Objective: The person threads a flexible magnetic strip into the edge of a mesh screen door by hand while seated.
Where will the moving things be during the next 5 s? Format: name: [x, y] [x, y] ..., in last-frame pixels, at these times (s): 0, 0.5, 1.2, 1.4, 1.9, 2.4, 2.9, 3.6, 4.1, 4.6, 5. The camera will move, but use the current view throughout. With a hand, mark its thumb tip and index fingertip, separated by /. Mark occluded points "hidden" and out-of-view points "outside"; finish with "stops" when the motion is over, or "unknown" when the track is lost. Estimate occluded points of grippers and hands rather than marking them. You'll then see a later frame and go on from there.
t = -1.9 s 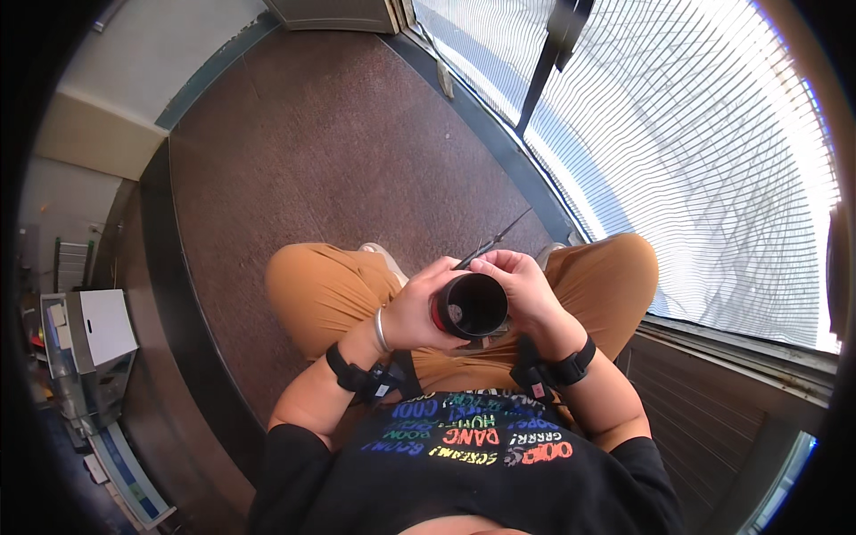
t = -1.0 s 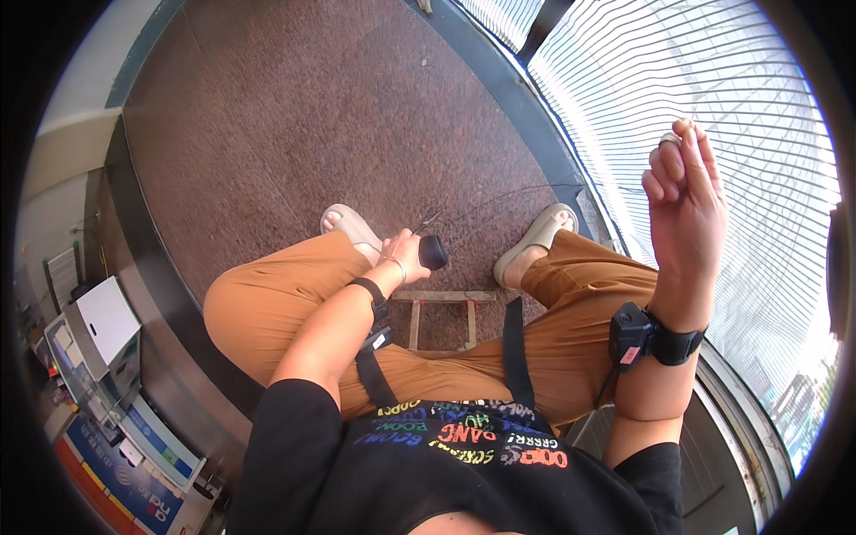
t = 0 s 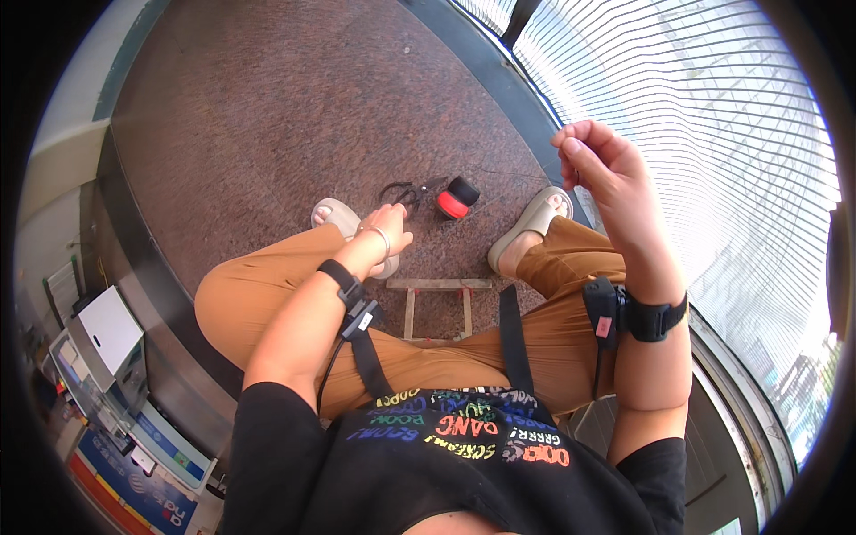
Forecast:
black thread spool with red base: [457, 198] [457, 198] [431, 198] [439, 210] [447, 215] stops
sewing needle with black thread: [554, 142] [486, 176] hidden hidden hidden hidden hidden hidden hidden hidden hidden
left hand: [408, 237]/[400, 215] [287, 300]/[272, 270] [222, 344]/[214, 319] [223, 343]/[215, 317] [223, 339]/[215, 311] [229, 335]/[224, 315] [238, 330]/[225, 308] [228, 340]/[223, 318] unknown
right hand: [565, 141]/[553, 145] [497, 195]/[493, 196] [449, 207]/[437, 187] [459, 221]/[445, 196] [486, 205]/[487, 206] [488, 210]/[493, 206] [496, 194]/[500, 196] [496, 206]/[501, 206] [475, 216]/[487, 213] [468, 208]/[478, 210] [531, 2]/outside

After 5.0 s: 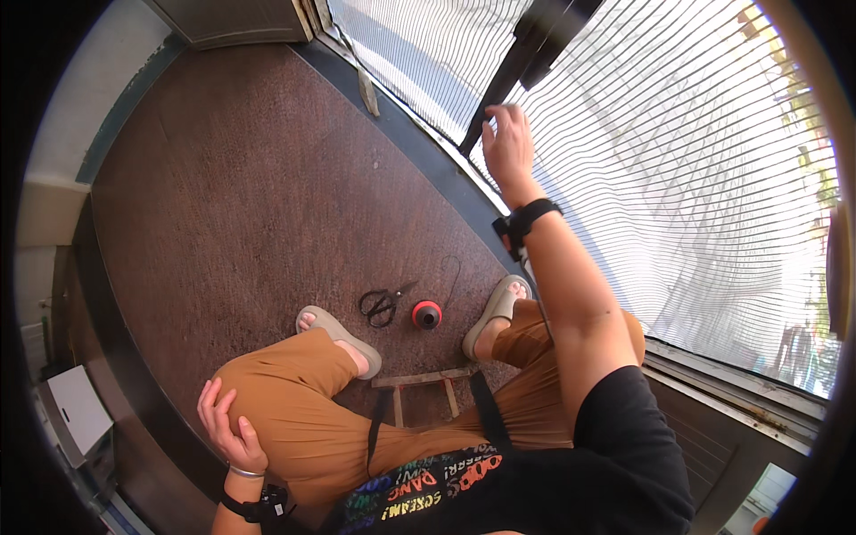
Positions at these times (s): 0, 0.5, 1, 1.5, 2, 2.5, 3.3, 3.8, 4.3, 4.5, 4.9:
sewing needle with black thread: hidden hidden hidden hidden hidden hidden hidden hidden [543, 172] [508, 177] [484, 187]
striped mesh screen panel with black edge: [682, 187] [704, 150] [763, 148] [769, 167] [692, 176] [672, 175] [669, 186] [707, 195] [667, 184] [657, 185] [644, 196]
left hand: [244, 418]/[232, 395] [250, 414]/[237, 390] [256, 373]/[248, 350] [339, 500]/[335, 464] [481, 308]/[490, 280] [419, 275]/[418, 259] [440, 246]/[444, 217] [497, 227]/[504, 204] [482, 209]/[495, 198] [469, 200]/[485, 191] [438, 191]/[452, 185]
right hand: [487, 128]/[489, 117] [562, 43]/[562, 34] [614, 15]/outside outside [606, 11]/[603, 8] [621, 14]/[615, 3] [599, 34]/[590, 31] [539, 133]/[516, 115] [544, 181]/[553, 162] [513, 194]/[523, 171] [487, 204]/[499, 185]

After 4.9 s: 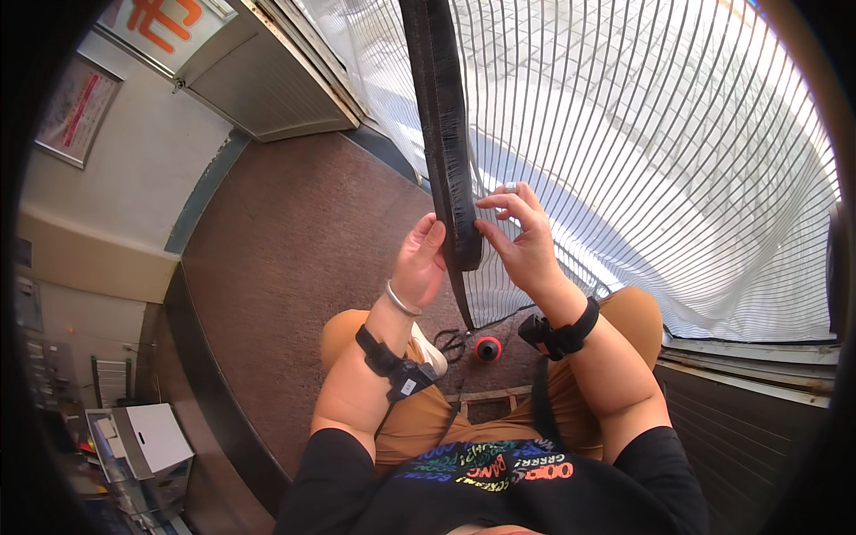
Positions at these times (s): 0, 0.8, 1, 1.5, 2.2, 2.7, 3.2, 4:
sewing needle with black thread: [473, 210] [460, 217] [461, 217] [456, 217] hidden hidden [420, 219] hidden
striped mesh screen panel with black edge: [629, 167] [623, 180] [623, 183] [622, 181] [622, 183] [627, 184] [622, 184] [619, 187]
right hand: [482, 224]/[483, 204] [468, 223]/[473, 215] [468, 224]/[472, 216] [465, 227]/[468, 220] [461, 232]/[460, 224] [454, 240]/[463, 229] [448, 241]/[455, 234] [461, 218]/[471, 213]

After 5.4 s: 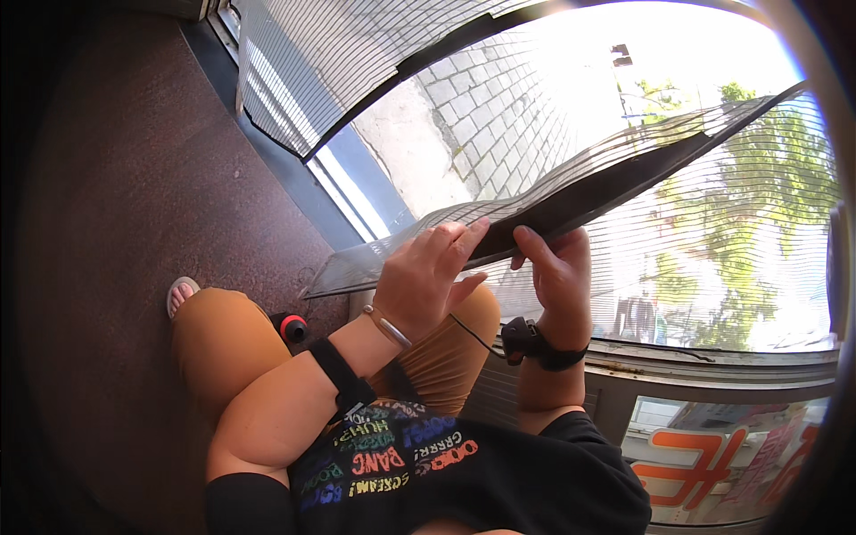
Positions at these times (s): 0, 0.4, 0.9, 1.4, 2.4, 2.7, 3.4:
striped mesh screen panel with black edge: [642, 227] [666, 218] [674, 231] [621, 226] [635, 210] [618, 213] [608, 210]
left hand: [480, 267]/[484, 218] [481, 259]/[505, 210] [475, 239]/[484, 210] [441, 199]/[447, 184] [527, 175]/[520, 129] [524, 178]/[516, 141] [525, 170]/[522, 174]
right hand: [518, 228]/[516, 222] [528, 221]/[534, 199] [522, 213]/[520, 205] [629, 345]/[623, 318] [556, 161]/[551, 169] [548, 154]/[547, 153] [544, 171]/[535, 160]

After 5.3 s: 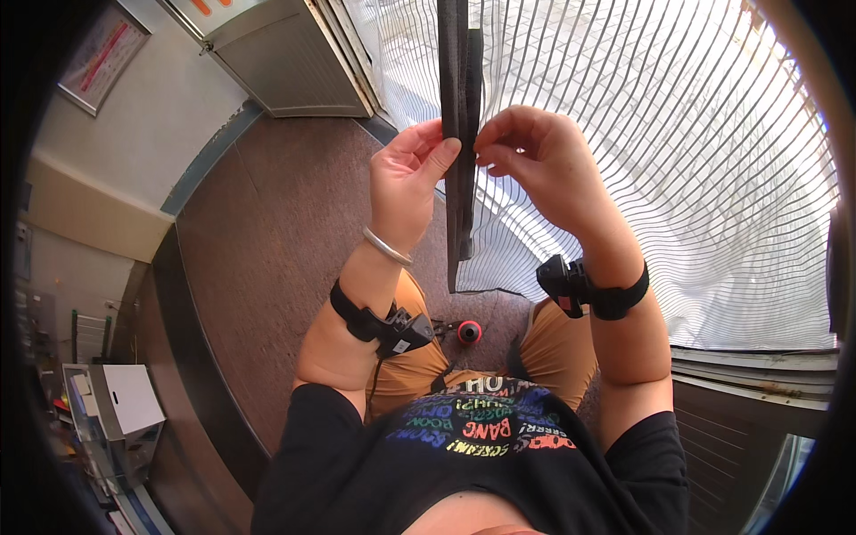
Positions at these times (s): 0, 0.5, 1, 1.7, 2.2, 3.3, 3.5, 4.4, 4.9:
striped mesh screen panel with black edge: [642, 167] [551, 202] [587, 228] [591, 227] [594, 231] [590, 218] [591, 215] [639, 210] [622, 205]
left hand: [455, 143]/[454, 121] [458, 146]/[452, 123] [472, 183]/[470, 169] [464, 210]/[468, 205] [462, 225]/[464, 220] [463, 254]/[462, 249] [464, 255]/[463, 249] [481, 296]/[491, 269] [489, 283]/[490, 270]
right hand: [485, 147]/[482, 139] [452, 66]/[458, 66] [458, 99]/[471, 93] [461, 88]/[466, 81] [473, 74]/[477, 68] [478, 52]/[486, 51] [478, 48]/[487, 50] [492, 280]/[498, 271] [517, 292]/[509, 284]

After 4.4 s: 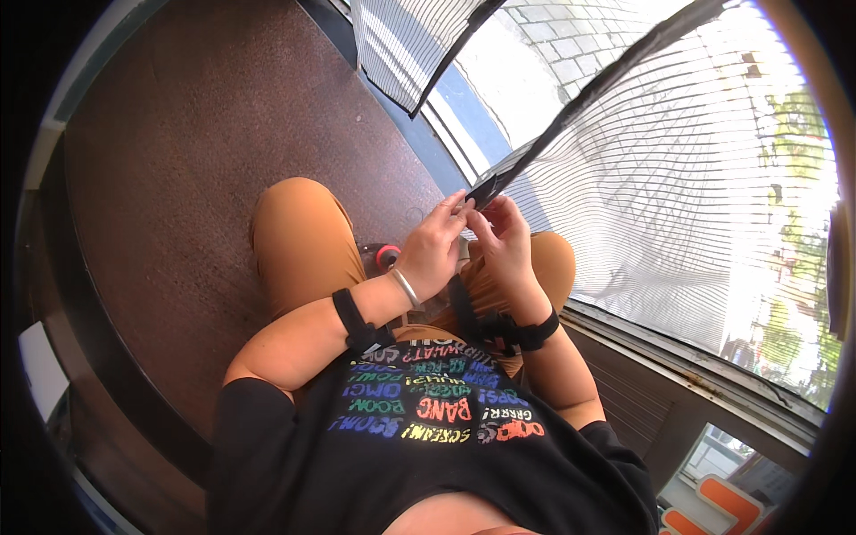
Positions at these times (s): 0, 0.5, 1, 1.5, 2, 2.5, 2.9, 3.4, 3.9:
striped mesh screen panel with black edge: [662, 201] [673, 201] [670, 198] [682, 202] [668, 198] [668, 209] [663, 205] stops
left hand: [452, 232]/[472, 202] [468, 219]/[472, 204] [471, 221]/[470, 212] [475, 222]/[470, 215] [473, 226]/[482, 193] [460, 216]/[473, 192] [483, 227]/[491, 202] [477, 215]/[483, 207] [478, 206]/[487, 197]
right hand: [469, 215]/[475, 204] [497, 235]/[488, 223] [499, 235]/[496, 216] [497, 241]/[496, 219] [485, 234]/[490, 209] [491, 234]/[496, 211] [487, 235]/[492, 213] [483, 234]/[487, 214] [466, 228]/[471, 215]

